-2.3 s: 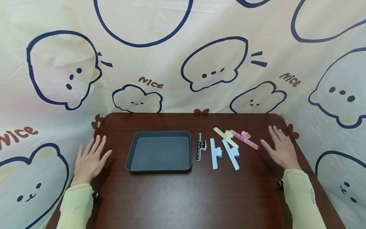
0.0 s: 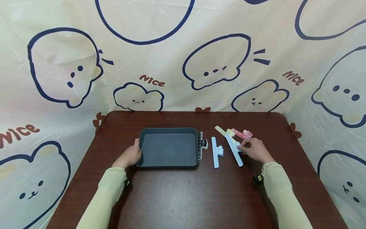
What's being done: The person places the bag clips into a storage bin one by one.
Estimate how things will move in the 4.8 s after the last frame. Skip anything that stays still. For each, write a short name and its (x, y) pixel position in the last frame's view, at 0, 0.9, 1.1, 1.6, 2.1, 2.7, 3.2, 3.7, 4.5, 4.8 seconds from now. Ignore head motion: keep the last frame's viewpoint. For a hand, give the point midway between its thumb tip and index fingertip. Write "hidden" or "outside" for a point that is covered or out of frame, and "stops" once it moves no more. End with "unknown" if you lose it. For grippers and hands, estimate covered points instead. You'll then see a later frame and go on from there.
light blue bag clip: (234, 149) (230, 141) (227, 141) (217, 139) (207, 139) (194, 138) (187, 137) (180, 138) (170, 140) (168, 141)
right hand: (235, 148) (231, 141) (228, 142) (219, 140) (209, 139) (195, 138) (188, 137) (181, 138) (171, 140) (168, 140)

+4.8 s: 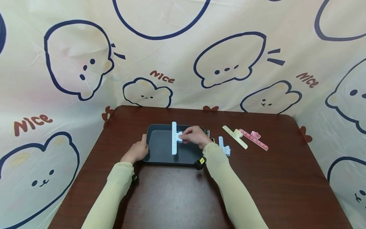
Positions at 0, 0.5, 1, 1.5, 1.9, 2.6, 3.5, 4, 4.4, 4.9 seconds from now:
light blue bag clip: (176, 138) (170, 139) (166, 140) (163, 142) (163, 143) (160, 144) (157, 146) stops
right hand: (176, 138) (171, 139) (166, 140) (163, 142) (163, 143) (161, 144) (158, 144) (157, 144) (157, 144) (162, 140)

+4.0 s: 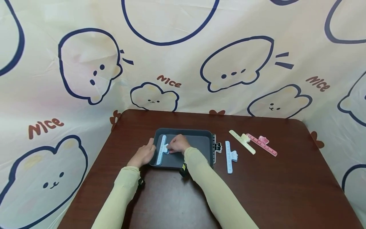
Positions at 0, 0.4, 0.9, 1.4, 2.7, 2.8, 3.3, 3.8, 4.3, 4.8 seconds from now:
right hand: (163, 148) (163, 147) (168, 143) (189, 138) (255, 134) (257, 134) (258, 137) (258, 138) (259, 139) (257, 135)

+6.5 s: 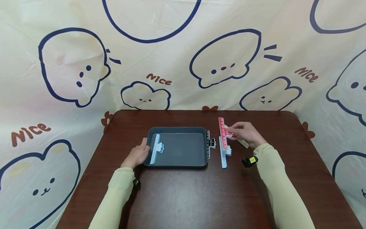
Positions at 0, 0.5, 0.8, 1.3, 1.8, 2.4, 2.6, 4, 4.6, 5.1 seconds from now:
pink bag clip: (224, 133) (216, 134) (210, 134) (202, 135) (193, 136) (185, 136) (181, 138) (173, 144) (171, 146) (171, 146)
right hand: (224, 130) (216, 131) (211, 131) (202, 132) (193, 132) (185, 133) (181, 134) (172, 141) (171, 143) (170, 143)

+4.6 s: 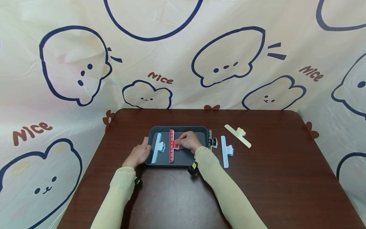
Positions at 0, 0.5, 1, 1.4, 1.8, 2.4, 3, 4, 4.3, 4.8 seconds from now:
right hand: (172, 142) (171, 142) (170, 143) (169, 143) (169, 144) (169, 144) (167, 145) (192, 130) (223, 123) (238, 128)

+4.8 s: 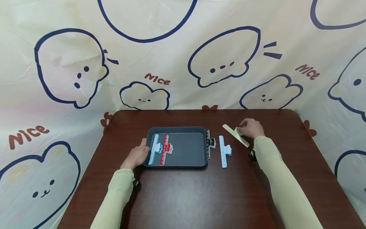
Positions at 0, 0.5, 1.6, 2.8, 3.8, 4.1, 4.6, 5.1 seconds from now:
pale yellow bag clip: (236, 135) (237, 135) (236, 133) (227, 133) (217, 133) (212, 133) (203, 135) (193, 136)
right hand: (236, 127) (235, 131) (236, 129) (228, 129) (217, 130) (212, 130) (203, 132) (194, 134)

